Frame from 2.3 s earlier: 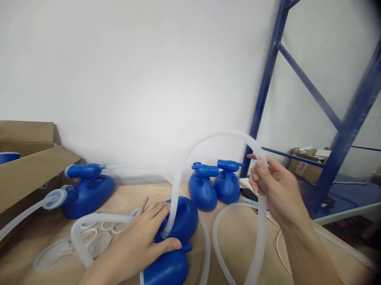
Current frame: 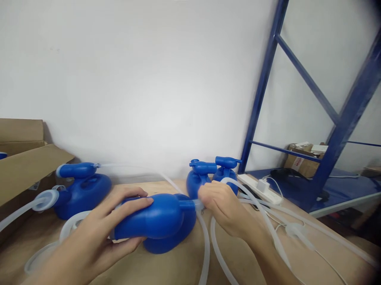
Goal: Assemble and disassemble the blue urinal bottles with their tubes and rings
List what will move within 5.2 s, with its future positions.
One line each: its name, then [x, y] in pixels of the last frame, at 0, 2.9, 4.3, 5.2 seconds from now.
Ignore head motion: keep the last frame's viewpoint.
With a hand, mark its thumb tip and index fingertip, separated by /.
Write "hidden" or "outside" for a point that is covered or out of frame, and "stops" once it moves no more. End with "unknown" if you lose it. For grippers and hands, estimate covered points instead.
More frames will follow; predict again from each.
blue urinal funnel cup with white rim: [152, 217] [144, 202] [149, 203] [155, 212]
long translucent tube: [243, 189] [239, 178] [228, 180] [229, 170]
left hand: [140, 225]/[151, 203] [128, 211]/[144, 189] [129, 215]/[154, 197] [133, 229]/[163, 219]
right hand: [201, 190]/[211, 211] [219, 191]/[204, 191] [185, 188]/[188, 208] [192, 201]/[201, 219]

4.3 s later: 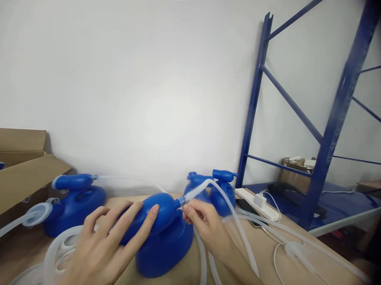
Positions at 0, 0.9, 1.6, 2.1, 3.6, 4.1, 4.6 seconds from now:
blue urinal funnel cup with white rim: [149, 216] [153, 226] [151, 217] [152, 218] [185, 203] [176, 213] [175, 221]
long translucent tube: [223, 194] [224, 184] [234, 197] [241, 197] [245, 208] [252, 219] [256, 226]
round translucent lid: hidden hidden hidden hidden [81, 267] [94, 260] [113, 250]
left hand: [127, 229]/[154, 210] [129, 245]/[160, 234] [150, 230]/[149, 201] [148, 232]/[148, 204] [77, 265]/[84, 258] unknown
right hand: [182, 202]/[185, 223] [190, 215]/[198, 235] [189, 197]/[174, 202] [186, 201]/[179, 214] [196, 215]/[192, 187] [188, 225]/[184, 195] [192, 226]/[183, 215]

